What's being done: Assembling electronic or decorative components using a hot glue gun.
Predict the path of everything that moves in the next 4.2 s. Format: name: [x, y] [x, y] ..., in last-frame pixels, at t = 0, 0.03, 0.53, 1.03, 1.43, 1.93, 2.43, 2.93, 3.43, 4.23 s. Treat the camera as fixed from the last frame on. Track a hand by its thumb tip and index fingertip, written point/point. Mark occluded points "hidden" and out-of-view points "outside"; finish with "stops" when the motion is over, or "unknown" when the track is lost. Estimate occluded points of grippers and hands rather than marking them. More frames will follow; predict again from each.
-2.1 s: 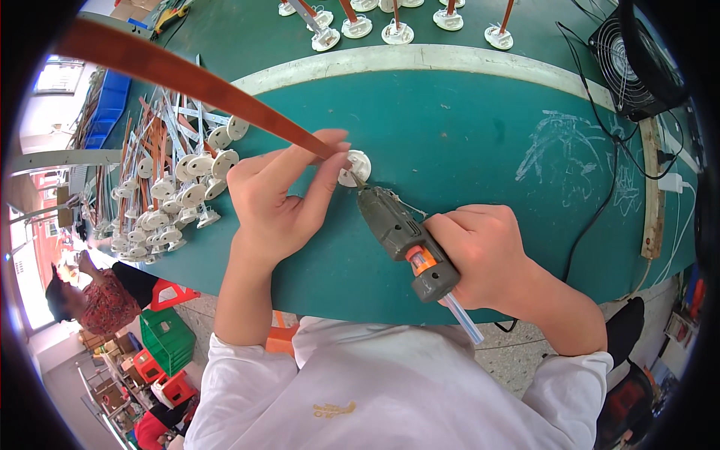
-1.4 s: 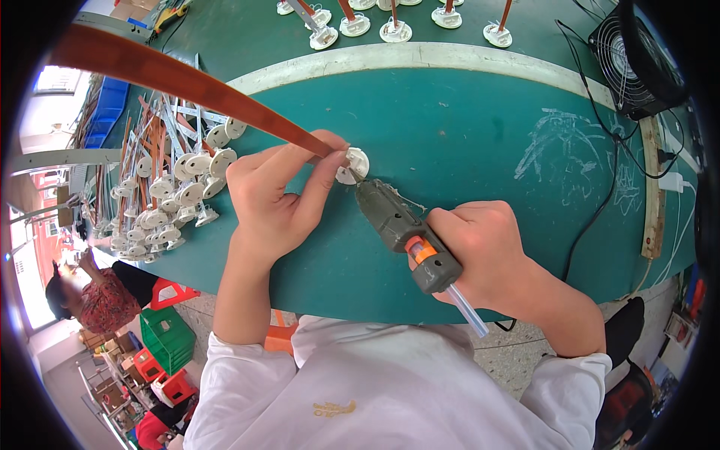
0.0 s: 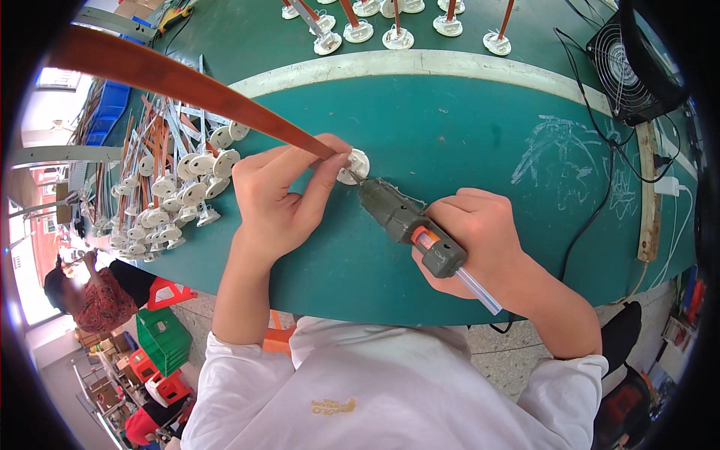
right hand: [434, 245]/[439, 235] [434, 245]/[440, 236] [432, 243]/[444, 239] [438, 239]/[454, 238] [436, 240]/[446, 233] [437, 246]/[433, 223] [437, 246]/[436, 226] [434, 248]/[448, 239] [433, 244]/[447, 240] [437, 247]/[444, 235]

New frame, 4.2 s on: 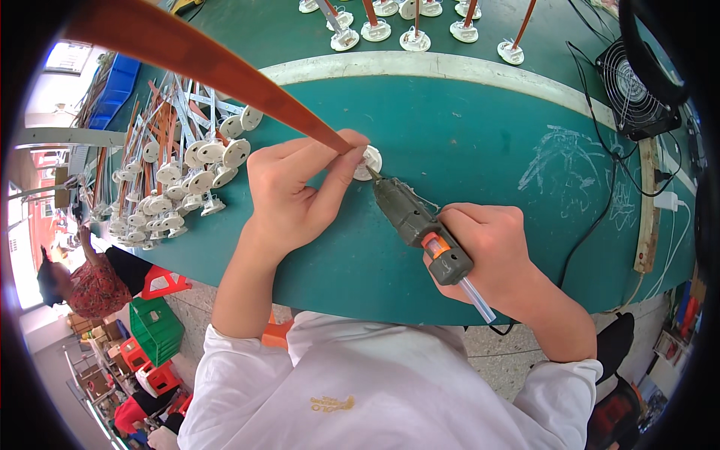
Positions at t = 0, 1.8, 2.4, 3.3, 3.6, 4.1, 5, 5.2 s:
dark green hot glue gun: [417, 223] [428, 174] [429, 170] [432, 173] [431, 175] [418, 202] [406, 217] [403, 216]
copper-backed LED strip with round white base: [281, 106] outside outside outside outside outside hidden hidden
copper-backed LED strip with round white base: hidden hidden hidden [153, 103] [129, 110] [155, 100] [306, 84] [303, 83]
left hand: [356, 151]/[362, 143] [269, 5]/[268, 8] [267, 16]/[260, 12] [175, 109]/[178, 120] [142, 103]/[148, 102] [199, 106]/[212, 78] [347, 132]/[343, 119] [346, 133]/[342, 119]
right hand: [444, 249]/[452, 237] [450, 207]/[463, 193] [449, 206]/[461, 191] [450, 208]/[462, 193] [452, 209]/[463, 194] [447, 230]/[447, 203] [421, 243]/[425, 221] [417, 238]/[424, 221]

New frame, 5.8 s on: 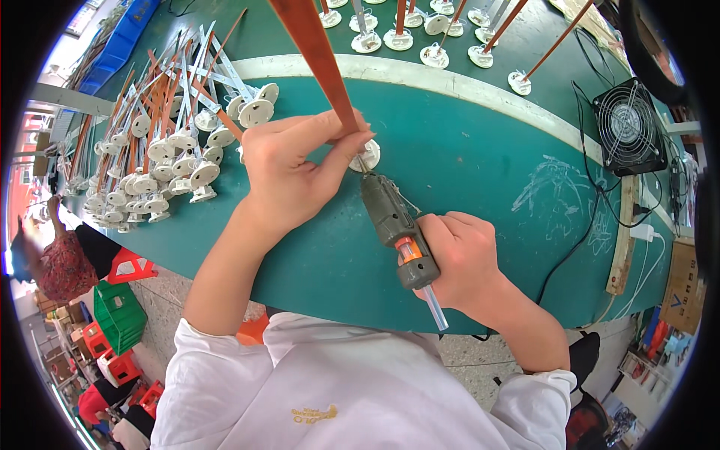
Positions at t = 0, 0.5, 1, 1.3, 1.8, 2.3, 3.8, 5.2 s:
dark green hot glue gun: [395, 225] [405, 221] [406, 220] [406, 219] [411, 219] [413, 221] [432, 221] [410, 233]
copper-backed LED strip with round white base: [330, 77] [347, 72] [352, 71] [358, 71] [357, 71] [358, 70] [323, 93] [349, 100]
left hand: [365, 135]/[363, 120] [367, 133]/[368, 115] [365, 132]/[366, 118] [364, 134]/[365, 124] [369, 131]/[370, 117] [370, 133]/[370, 117] [359, 139]/[363, 138] [369, 156]/[372, 149]
right hand: [415, 253]/[424, 236] [421, 249]/[431, 240] [422, 246]/[432, 240] [422, 246]/[433, 240] [424, 244]/[439, 244] [425, 245]/[441, 247] [435, 246]/[440, 224] [417, 262]/[440, 254]

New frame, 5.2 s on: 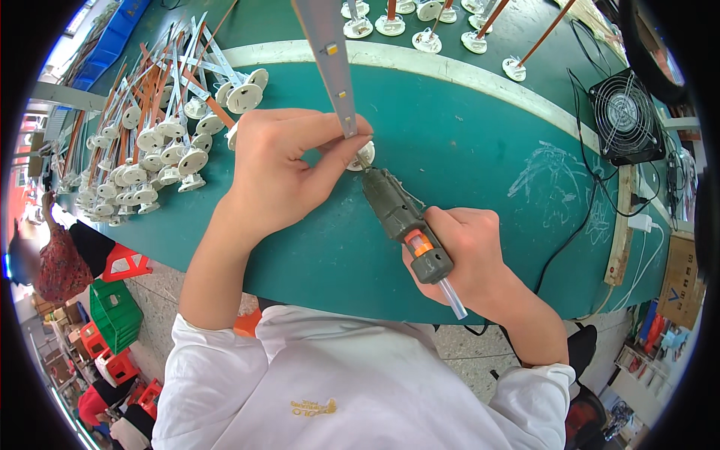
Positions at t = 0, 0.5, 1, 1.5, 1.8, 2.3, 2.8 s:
dark green hot glue gun: [403, 219] [400, 221] [397, 221] [404, 216] [405, 216] [406, 220] [438, 184]
copper-backed LED strip with round white base: [339, 81] [339, 78] [341, 78] [340, 76] [340, 75] [348, 75] [338, 66]
right hand: [411, 249]/[435, 240] [422, 247]/[418, 219] [414, 245]/[429, 240] [419, 241]/[433, 237] [412, 243]/[436, 239] [424, 246]/[427, 228] [436, 226]/[423, 214]

